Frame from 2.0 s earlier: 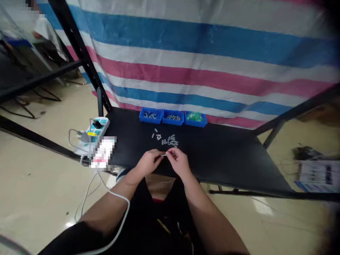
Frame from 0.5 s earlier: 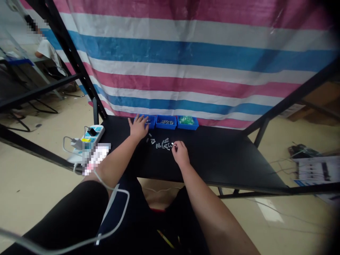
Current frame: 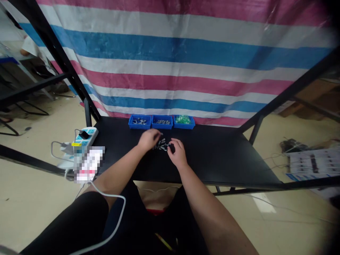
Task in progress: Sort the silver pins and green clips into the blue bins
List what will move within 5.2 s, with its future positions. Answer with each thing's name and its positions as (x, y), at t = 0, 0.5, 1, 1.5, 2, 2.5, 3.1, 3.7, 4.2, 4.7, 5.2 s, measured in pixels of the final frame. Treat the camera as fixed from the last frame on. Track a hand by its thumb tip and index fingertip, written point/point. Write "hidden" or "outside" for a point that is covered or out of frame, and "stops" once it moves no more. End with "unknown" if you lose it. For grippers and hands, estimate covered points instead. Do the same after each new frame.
left hand: (159, 135)/(161, 135) (143, 135)/(144, 133) (142, 143)/(144, 141) (138, 120)/(138, 121) (145, 136)/(151, 132) (146, 135)/(148, 134) (141, 128)/(145, 127) (147, 134)/(150, 134) (141, 125)/(144, 123) (145, 143)/(152, 141) (152, 130)/(153, 130)
right hand: (170, 147)/(169, 144) (171, 146)/(168, 145) (166, 128)/(165, 127) (170, 135)/(167, 134) (169, 129)/(172, 130) (173, 130)/(174, 130) (170, 124)/(171, 124) (164, 140)/(161, 139) (162, 140)/(160, 140) (163, 125)/(163, 123) (153, 129)/(152, 130)

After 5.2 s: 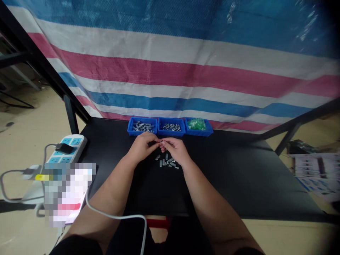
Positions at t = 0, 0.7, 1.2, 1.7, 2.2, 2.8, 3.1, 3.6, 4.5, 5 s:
left hand: (161, 144)/(162, 143) (155, 152)/(159, 150) (143, 131)/(146, 128) (135, 130)/(135, 128) (148, 141)/(153, 138) (162, 170)/(164, 162) (158, 150)/(158, 148) (139, 132)/(140, 128) (140, 133)/(140, 129) (143, 135)/(144, 130)
right hand: (161, 143)/(159, 141) (172, 147)/(174, 145) (177, 140)/(175, 138) (172, 145)/(169, 141) (179, 149)/(175, 148) (174, 167)/(175, 164) (175, 164)/(173, 163) (173, 135)/(173, 130) (180, 157)/(177, 156) (174, 148)/(173, 144)

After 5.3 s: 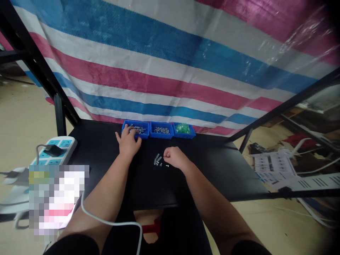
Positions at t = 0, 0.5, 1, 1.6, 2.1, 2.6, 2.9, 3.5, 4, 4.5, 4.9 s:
left hand: (138, 138)/(139, 133) (139, 138)/(140, 133) (139, 138)/(140, 133) (139, 139)/(140, 133) (139, 139)/(140, 133) (158, 158)/(160, 157) (155, 152)/(156, 153) (149, 145)/(154, 143) (146, 137)/(148, 132) (148, 136)/(147, 136) (145, 136)/(146, 135)
right hand: (165, 158)/(164, 158) (166, 161)/(168, 158) (164, 141)/(165, 136) (163, 168)/(160, 166) (161, 146)/(162, 144) (159, 164)/(162, 160) (161, 161)/(162, 157) (163, 151)/(159, 147) (165, 149)/(162, 145) (164, 145)/(163, 141) (167, 139)/(167, 131)

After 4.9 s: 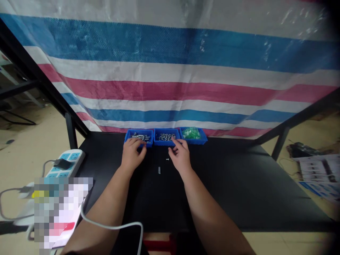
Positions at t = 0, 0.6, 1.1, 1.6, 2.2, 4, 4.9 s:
blue plastic bin: (139, 138) (139, 138) (139, 138) (139, 140) (153, 179) (160, 168) (161, 167)
blue plastic bin: (167, 137) (167, 137) (167, 137) (168, 148) (214, 169) (190, 171) (181, 170)
left hand: (146, 147)/(147, 145) (157, 169)/(162, 166) (141, 143)/(142, 139) (132, 143)/(131, 136) (143, 187)/(136, 184) (162, 190)/(158, 194) (162, 186)/(160, 191)
right hand: (171, 148)/(170, 139) (165, 151)/(166, 141) (170, 152)/(170, 142) (172, 157)/(174, 155) (217, 185)/(224, 179) (197, 186)/(203, 188) (178, 189)/(187, 196)

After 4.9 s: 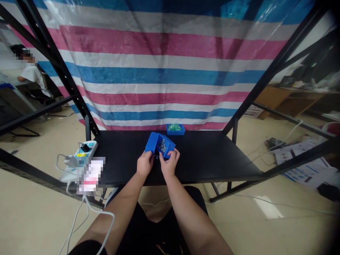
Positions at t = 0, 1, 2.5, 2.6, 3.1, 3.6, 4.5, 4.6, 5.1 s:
blue plastic bin: (152, 143) (149, 142) (140, 141) (140, 141) (139, 135) (138, 130) stops
blue plastic bin: (165, 146) (161, 146) (188, 145) (191, 146) (185, 146) (175, 140) (158, 130) stops
left hand: (153, 155)/(152, 159) (151, 153)/(150, 157) (142, 149)/(139, 153) (140, 149)/(137, 152) unknown
right hand: (162, 153)/(168, 156) (159, 156)/(162, 154) (189, 149)/(196, 153) (194, 150)/(199, 154) (192, 149)/(194, 150) unknown

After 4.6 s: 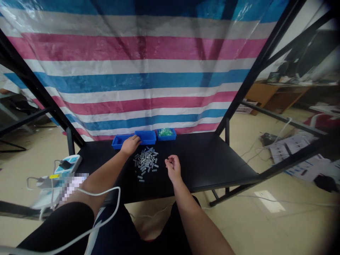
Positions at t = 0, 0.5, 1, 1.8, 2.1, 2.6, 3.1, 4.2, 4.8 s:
left hand: (141, 142)/(141, 142) (143, 141)/(142, 140) (144, 145)/(143, 139) (147, 171)/(141, 150) (146, 168)/(142, 152) (146, 169)/(141, 151) (149, 162)/(148, 148) (145, 170)/(147, 148) (146, 168)/(147, 150)
right hand: (166, 160)/(169, 158) (166, 160)/(168, 159) (167, 159)/(169, 159) (151, 156)/(153, 149) (146, 159)/(145, 151) (149, 173)/(152, 153) (146, 167)/(150, 153) (146, 165)/(149, 149) (146, 165)/(146, 152)

